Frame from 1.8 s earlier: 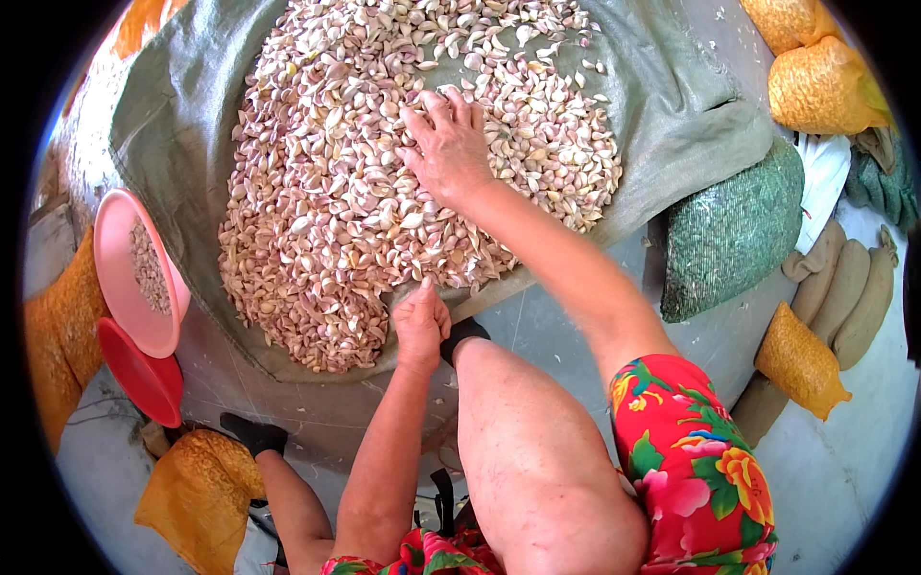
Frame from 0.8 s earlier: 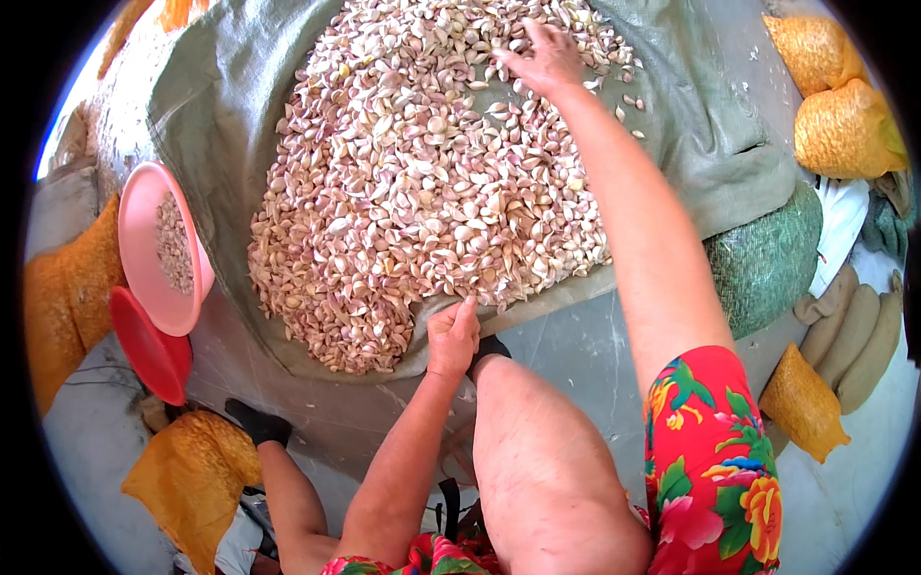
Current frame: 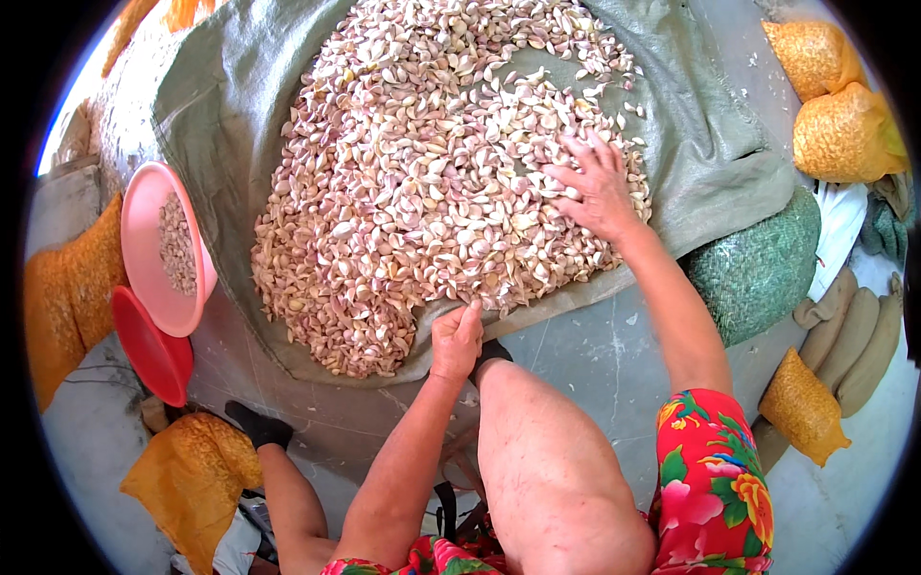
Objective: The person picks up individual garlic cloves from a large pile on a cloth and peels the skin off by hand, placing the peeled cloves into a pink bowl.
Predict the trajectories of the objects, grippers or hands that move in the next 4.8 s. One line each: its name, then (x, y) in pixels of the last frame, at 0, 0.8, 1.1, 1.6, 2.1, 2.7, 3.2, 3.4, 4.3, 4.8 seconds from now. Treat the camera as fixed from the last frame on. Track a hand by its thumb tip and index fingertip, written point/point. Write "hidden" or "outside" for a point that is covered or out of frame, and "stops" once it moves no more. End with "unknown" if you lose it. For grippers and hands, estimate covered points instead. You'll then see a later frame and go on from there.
garlic clove: hidden hidden hidden (491, 154) (515, 212) (499, 258) (486, 274) (476, 273) hidden hidden
left hand: (476, 300)/(477, 334) (478, 300)/(478, 332) (476, 300)/(477, 333) (476, 299)/(477, 332) (492, 244)/(501, 251) (498, 261)/(503, 270) (484, 274)/(493, 290) (472, 271)/(484, 288) (505, 310)/(497, 339) (504, 308)/(496, 335)
right hand: (558, 198)/(551, 175) (536, 136)/(525, 129) (541, 145)/(539, 143) (505, 163)/(503, 159) (519, 212)/(510, 202) (514, 264)/(499, 252) (542, 274)/(535, 270) (575, 335)/(572, 333) (553, 192)/(551, 183) (530, 194)/(524, 189)

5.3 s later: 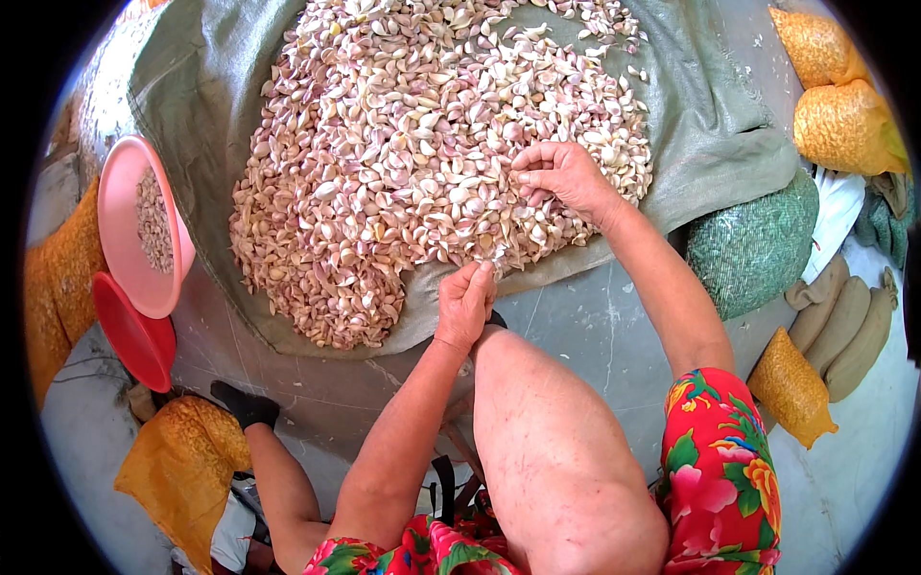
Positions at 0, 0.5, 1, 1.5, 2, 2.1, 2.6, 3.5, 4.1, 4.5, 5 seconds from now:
handful of garlic cloves: hidden hidden hidden hidden hidden hidden hidden hidden hidden (470, 261) (353, 261)
garlic clove: hidden hidden hidden (517, 55) (487, 97) hidden hidden hidden hidden hidden hidden
garlic clove: hidden hidden hidden hidden hidden hidden hidden (520, 119) (524, 140) (472, 247) hidden
left hand: (486, 262)/(487, 294) (490, 264)/(489, 296) (492, 266)/(489, 297) (493, 266)/(491, 296) (492, 266)/(489, 296) (494, 265)/(490, 296) (493, 264)/(492, 295) (494, 264)/(492, 293) (485, 257)/(490, 286) (450, 227)/(474, 243) (462, 274)/(466, 309)
right hand: (521, 176)/(514, 168) (511, 150)/(503, 145) (490, 140)/(484, 136) (521, 58)/(514, 54) (506, 88)/(498, 87) (511, 102)/(500, 101) (504, 118)/(496, 112) (525, 125)/(522, 114) (527, 136)/(519, 118) (492, 238)/(468, 223) (500, 61)/(517, 37)

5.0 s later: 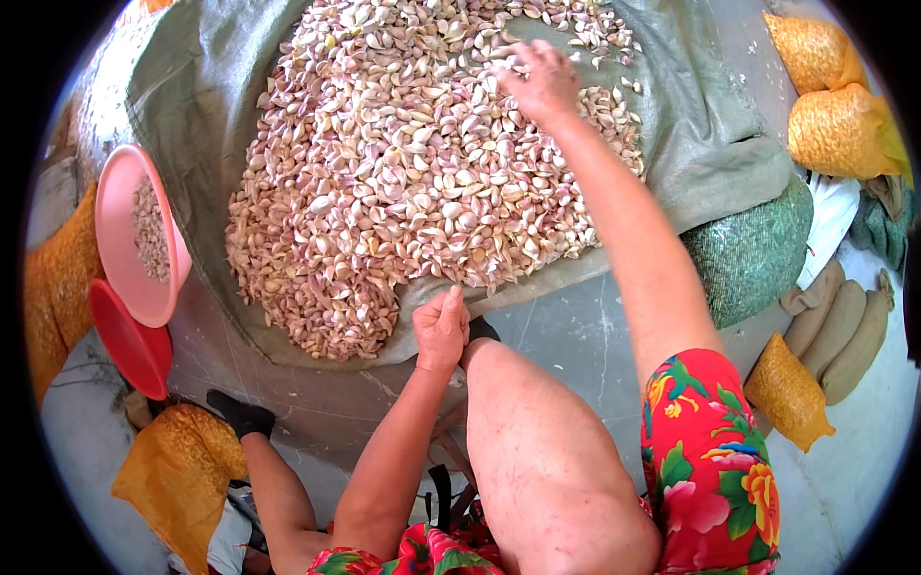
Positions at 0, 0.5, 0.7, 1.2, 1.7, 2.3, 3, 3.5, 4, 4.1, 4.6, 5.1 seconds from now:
pile of garlic cloves: (409, 161) (405, 154) (420, 151) (410, 153) (410, 153) (410, 153) (410, 153) (421, 143) (416, 143) (423, 141) (418, 134) (411, 142)
handful of garlic cloves: (350, 273) (264, 274) (238, 274) hidden hidden hidden hidden hidden hidden hidden hidden hidden
garlic clove: hidden hidden hidden hidden hidden (520, 99) (496, 146) hidden hidden hidden hidden hidden
left hand: (459, 286)/(463, 321) (378, 273)/(400, 307) (196, 268)/(210, 273) (148, 259)/(154, 245) (385, 232)/(389, 219) (418, 243)/(425, 228) (436, 203)/(449, 195) (463, 242)/(472, 240) (451, 228)/(463, 227) (447, 227)/(459, 225) (430, 252)/(441, 249) (474, 304)/(478, 306)
right hand: (498, 73)/(515, 48) (456, 215)/(452, 173) (500, 204)/(503, 164) (544, 118)/(540, 107) (534, 148)/(530, 142) (534, 116)/(531, 112) (508, 139)/(505, 134) (614, 91)/(624, 89) (411, 128)/(416, 114) (373, 111)/(378, 90) (381, 52)/(381, 22) (527, 136)/(540, 93)

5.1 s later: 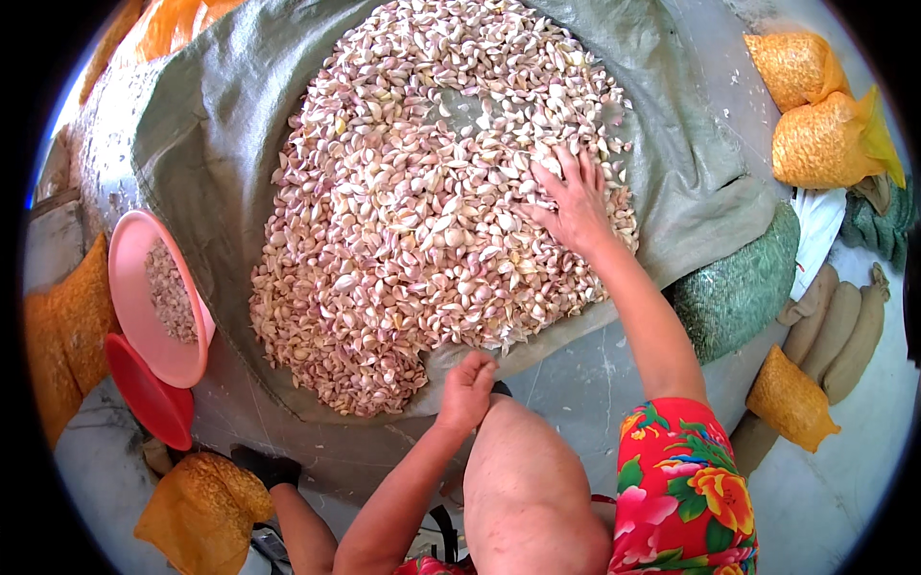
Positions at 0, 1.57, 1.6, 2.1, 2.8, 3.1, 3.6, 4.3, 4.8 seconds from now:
pile of garlic cloves: (424, 208) (437, 234) stops
garlic clove: hidden (527, 166) (525, 173) (485, 317) (461, 368) (458, 388) (447, 385) hidden hidden
garlic clove: hidden hidden hidden hidden hidden hidden hidden (469, 262) (464, 309)
left hand: (493, 361)/(496, 362) (490, 336)/(495, 344) (490, 333)/(497, 340) (474, 312)/(486, 324) (454, 363)/(471, 381) (451, 379)/(463, 405) (434, 353)/(452, 367) (437, 339)/(448, 364) (450, 315)/(465, 324)
right hand: (534, 206)/(544, 162) (529, 175)/(525, 160) (530, 181)/(525, 167) (490, 322)/(483, 312) (470, 375)/(467, 369) (463, 392)/(458, 385) (461, 391)/(456, 382) (477, 264)/(472, 257) (471, 314)/(463, 303)

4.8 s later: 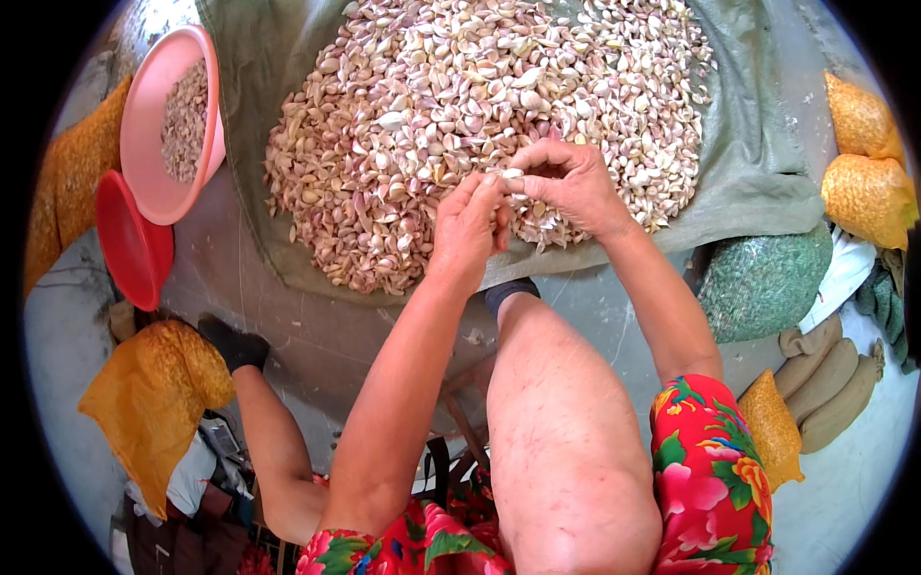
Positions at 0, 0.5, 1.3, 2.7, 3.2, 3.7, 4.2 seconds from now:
garlic clove: (511, 175) (512, 185) (520, 215) (460, 201) (422, 173) (422, 178) hidden
left hand: (494, 177)/(507, 194) (504, 182)/(513, 197) (517, 211)/(527, 232) (446, 189)/(463, 201) (409, 165)/(432, 173) (409, 168)/(434, 174) (318, 164)/(341, 161)
right hand: (517, 183)/(511, 169) (534, 196)/(523, 185) (541, 224)/(537, 216) (487, 230)/(481, 212) (498, 212)/(493, 197) (506, 214)/(502, 198) (513, 217)/(510, 203)

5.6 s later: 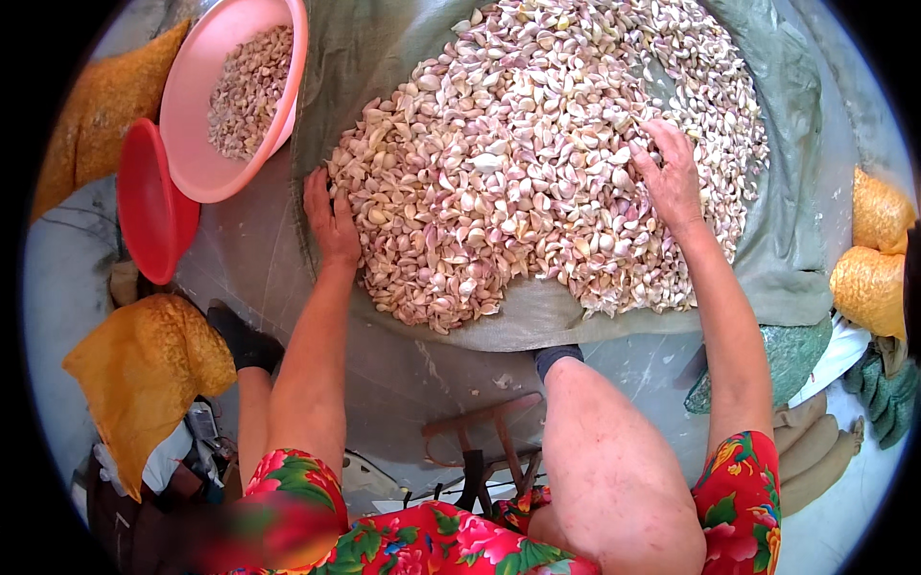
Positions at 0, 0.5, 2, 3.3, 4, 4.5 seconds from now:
pile of garlic cloves: (554, 170) (548, 147) (564, 151) (563, 159) (561, 151) (564, 160)
right hand: (635, 146)/(647, 124) (566, 113)/(594, 90) (599, 225)/(601, 192) (646, 134)/(641, 129) (651, 32)/(659, 15) (654, 20)/(671, 7)

